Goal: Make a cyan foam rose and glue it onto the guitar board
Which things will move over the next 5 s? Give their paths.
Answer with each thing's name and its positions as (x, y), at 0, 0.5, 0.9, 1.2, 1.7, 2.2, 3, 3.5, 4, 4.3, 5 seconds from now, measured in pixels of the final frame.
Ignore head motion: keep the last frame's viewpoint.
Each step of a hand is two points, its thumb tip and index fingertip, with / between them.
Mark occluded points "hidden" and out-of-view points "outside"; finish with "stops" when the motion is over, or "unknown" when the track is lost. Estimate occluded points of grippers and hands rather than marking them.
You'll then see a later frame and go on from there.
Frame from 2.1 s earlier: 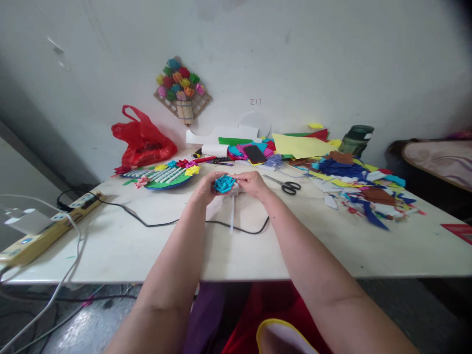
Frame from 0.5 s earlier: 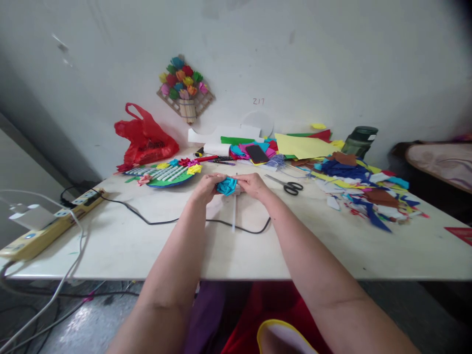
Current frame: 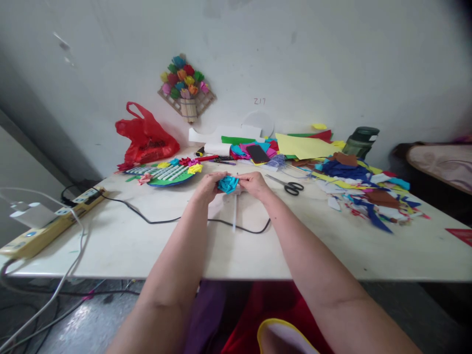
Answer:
cyan foam rose: (228, 185) (228, 185) (231, 183) (232, 184) (232, 184) (231, 186) (230, 186) (228, 184) (220, 175) stops
white hot glue gun: (238, 193) (238, 193) (238, 193) (238, 193) (238, 193) (238, 193) (238, 193) (238, 193) (238, 193) (239, 187) (265, 162)
thin wooden stick: (240, 178) (240, 178) (239, 177) (239, 177) (240, 177) (240, 177) (240, 178) (238, 175) (229, 166) (229, 166) hidden
left hand: (227, 174)/(229, 175) (226, 173)/(229, 173) (229, 183)/(232, 173) (230, 185)/(231, 175) (228, 185)/(231, 174) (227, 179)/(231, 175) (229, 175)/(229, 179) (228, 172)/(227, 178) (214, 166)/(213, 173) stops
right hand: (237, 181)/(231, 178) (239, 180)/(232, 177) (239, 180)/(233, 178) (240, 182)/(232, 180) (241, 182)/(233, 180) (241, 183)/(233, 180) (240, 183)/(232, 180) (240, 178)/(234, 172) (247, 188)/(245, 182) (249, 191)/(248, 185) (256, 176)/(259, 177)

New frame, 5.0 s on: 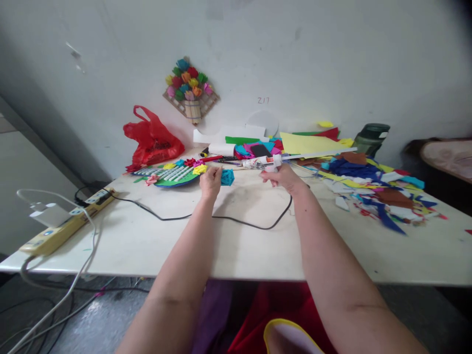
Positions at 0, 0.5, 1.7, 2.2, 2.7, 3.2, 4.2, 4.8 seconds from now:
cyan foam rose: (227, 177) (231, 179) (232, 181) (231, 180) (219, 174) (224, 178) (236, 186) (235, 186)
white hot glue gun: (270, 162) (259, 166) (256, 170) (256, 169) (261, 163) (241, 185) (245, 190) (245, 190)
thin wooden stick: hidden hidden hidden hidden (233, 161) (237, 166) (247, 178) (244, 178)
left hand: (221, 169)/(221, 173) (226, 170)/(226, 176) (227, 170)/(228, 175) (226, 170)/(227, 175) (209, 166)/(212, 172) unknown
right hand: (260, 176)/(264, 176) (253, 178)/(255, 176) (251, 179)/(253, 175) (251, 179)/(254, 175) (252, 176)/(254, 174) (252, 189)/(245, 180) (247, 182)/(238, 179) (246, 182)/(236, 180)

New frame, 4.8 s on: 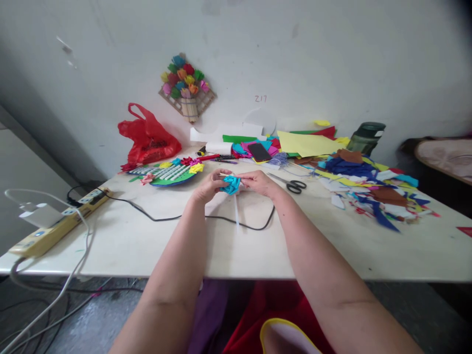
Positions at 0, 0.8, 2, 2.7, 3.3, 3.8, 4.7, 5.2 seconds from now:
cyan foam rose: (232, 185) (232, 183) (233, 186) (230, 182) (229, 175) (234, 176) (234, 177) (232, 173)
thin wooden stick: (240, 177) (242, 177) (243, 178) (250, 180) (282, 194) (284, 196) (288, 199) (288, 199)
left hand: (229, 184)/(231, 174) (229, 183)/(232, 174) (231, 186)/(232, 178) (228, 183)/(229, 174) (230, 175)/(226, 167) (234, 177)/(231, 170) (234, 177)/(231, 169) (232, 173)/(228, 166)
right hand: (242, 181)/(233, 179) (242, 182)/(235, 180) (244, 183)/(237, 180) (252, 183)/(249, 182) (267, 182)/(264, 181) (246, 176)/(239, 165) (243, 175)/(239, 163) (241, 175)/(237, 169)

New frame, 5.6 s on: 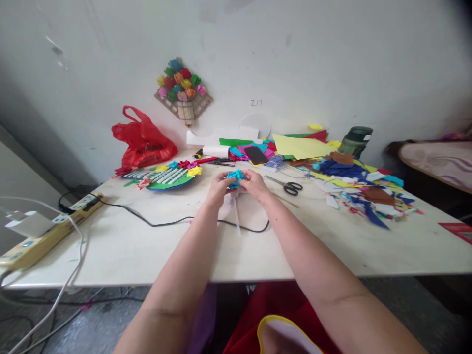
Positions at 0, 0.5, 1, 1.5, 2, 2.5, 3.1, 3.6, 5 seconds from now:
cyan foam rose: (235, 179) (239, 178) (241, 179) (239, 178) (239, 179) (228, 190) (220, 201) (224, 201) (224, 201)
green guitar board with roses: (169, 177) (169, 177) (169, 177) (169, 177) (170, 178) (169, 179) (170, 178) (178, 162) (220, 151)
left hand: (236, 177)/(234, 174) (233, 186)/(232, 177) (234, 187)/(231, 181) (228, 183)/(228, 177) (191, 180)/(190, 181) (173, 179)/(175, 183) (176, 183)/(174, 184) (188, 176)/(187, 174) (224, 173)/(223, 172)
right hand: (238, 181)/(236, 173) (242, 180)/(240, 173) (240, 181)/(240, 174) (241, 180)/(241, 173) (241, 180)/(241, 173) (233, 188)/(231, 181) (224, 198)/(220, 192) (225, 188)/(224, 188) (244, 168)/(248, 169)

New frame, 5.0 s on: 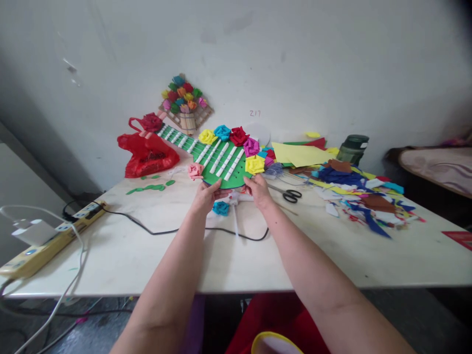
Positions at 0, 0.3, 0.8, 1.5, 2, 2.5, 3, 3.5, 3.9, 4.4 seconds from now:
white hot glue gun: (235, 198) (235, 198) (235, 197) (251, 187) (250, 179) stops
green guitar board with roses: (218, 160) (200, 158) (198, 163) stops
left hand: (223, 181)/(223, 180) (212, 178)/(212, 177) (209, 180)/(209, 181) stops
right hand: (242, 176)/(246, 177) (246, 185)/(244, 176) (245, 201)/(240, 190) (253, 190)/(254, 190) (249, 188)/(251, 189) (246, 188)/(250, 191) stops

